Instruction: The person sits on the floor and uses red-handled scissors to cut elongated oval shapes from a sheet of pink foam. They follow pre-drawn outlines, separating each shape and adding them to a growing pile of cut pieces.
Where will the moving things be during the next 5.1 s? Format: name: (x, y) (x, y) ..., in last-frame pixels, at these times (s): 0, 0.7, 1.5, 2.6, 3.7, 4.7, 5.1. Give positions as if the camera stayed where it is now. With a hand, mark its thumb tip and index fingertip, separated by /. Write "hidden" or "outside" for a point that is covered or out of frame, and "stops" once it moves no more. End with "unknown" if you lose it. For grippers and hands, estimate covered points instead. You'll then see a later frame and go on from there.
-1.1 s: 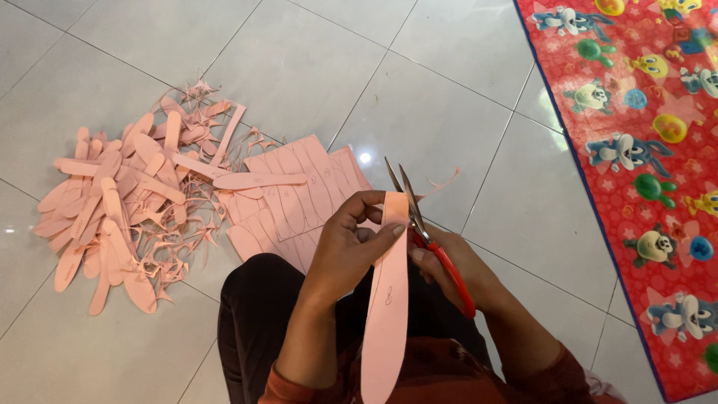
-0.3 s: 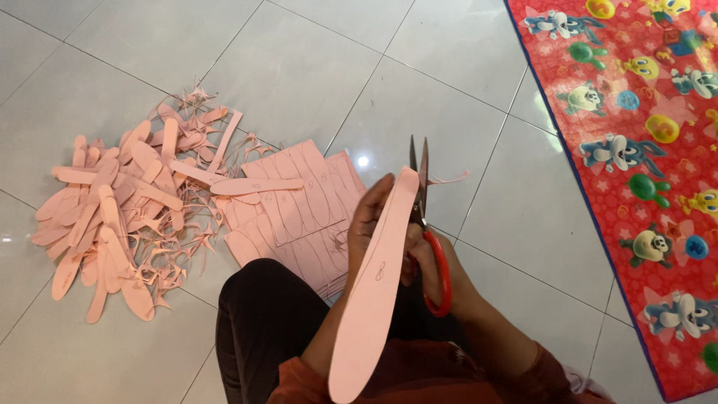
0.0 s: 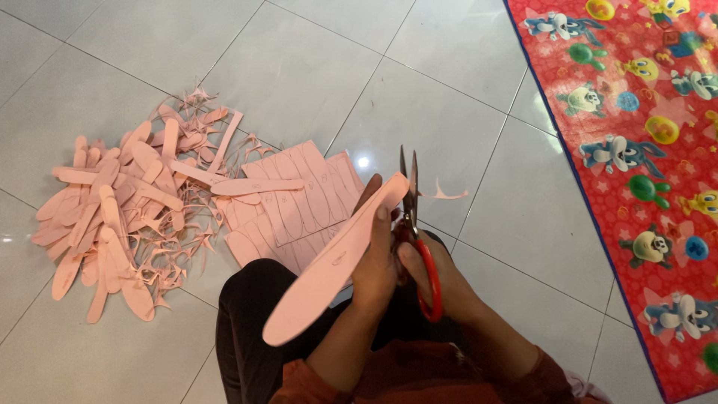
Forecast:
red-handled scissors: (412, 229) (418, 225) (416, 235) (415, 244) stops
elongated pink foam piece marked 8: (334, 263) (330, 257) (299, 227) (299, 182) (308, 158) (336, 128) (335, 128)
left hand: (381, 204)/(376, 177) (383, 209)/(385, 188) (364, 198)/(370, 180) (381, 202)/(361, 191) (381, 210)/(345, 165) (384, 209)/(356, 182) (380, 207)/(352, 181)
right hand: (404, 246)/(393, 255) (426, 239)/(399, 250) (413, 248)/(419, 271) (419, 261)/(407, 267) (414, 272)/(423, 282) (409, 264)/(419, 275) (408, 256)/(420, 277)

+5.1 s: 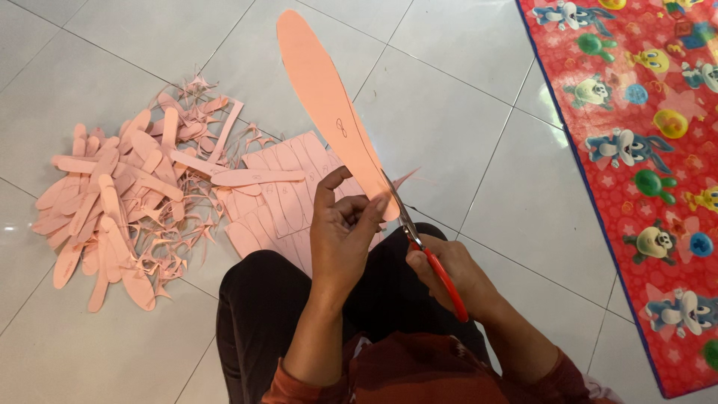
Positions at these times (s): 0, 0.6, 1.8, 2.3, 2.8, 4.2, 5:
red-handled scissors: (417, 242) (419, 245) (416, 232) (415, 232) (417, 240) (414, 228) (412, 222)
elongated pink foam piece marked 8: (337, 118) (357, 138) (365, 150) (362, 150) (357, 162) (380, 199) (386, 208)
left hand: (382, 199)/(353, 173) (387, 202)/(373, 177) (381, 187)/(366, 166) (377, 187)/(363, 167) (362, 178)/(351, 162) (375, 188)/(366, 173) (382, 194)/(375, 177)
right hand: (409, 249)/(421, 271) (403, 255)/(412, 258) (400, 233)/(391, 227) (396, 234)/(407, 243) (397, 240)/(411, 256) (401, 241)/(395, 220) (396, 230)/(390, 211)

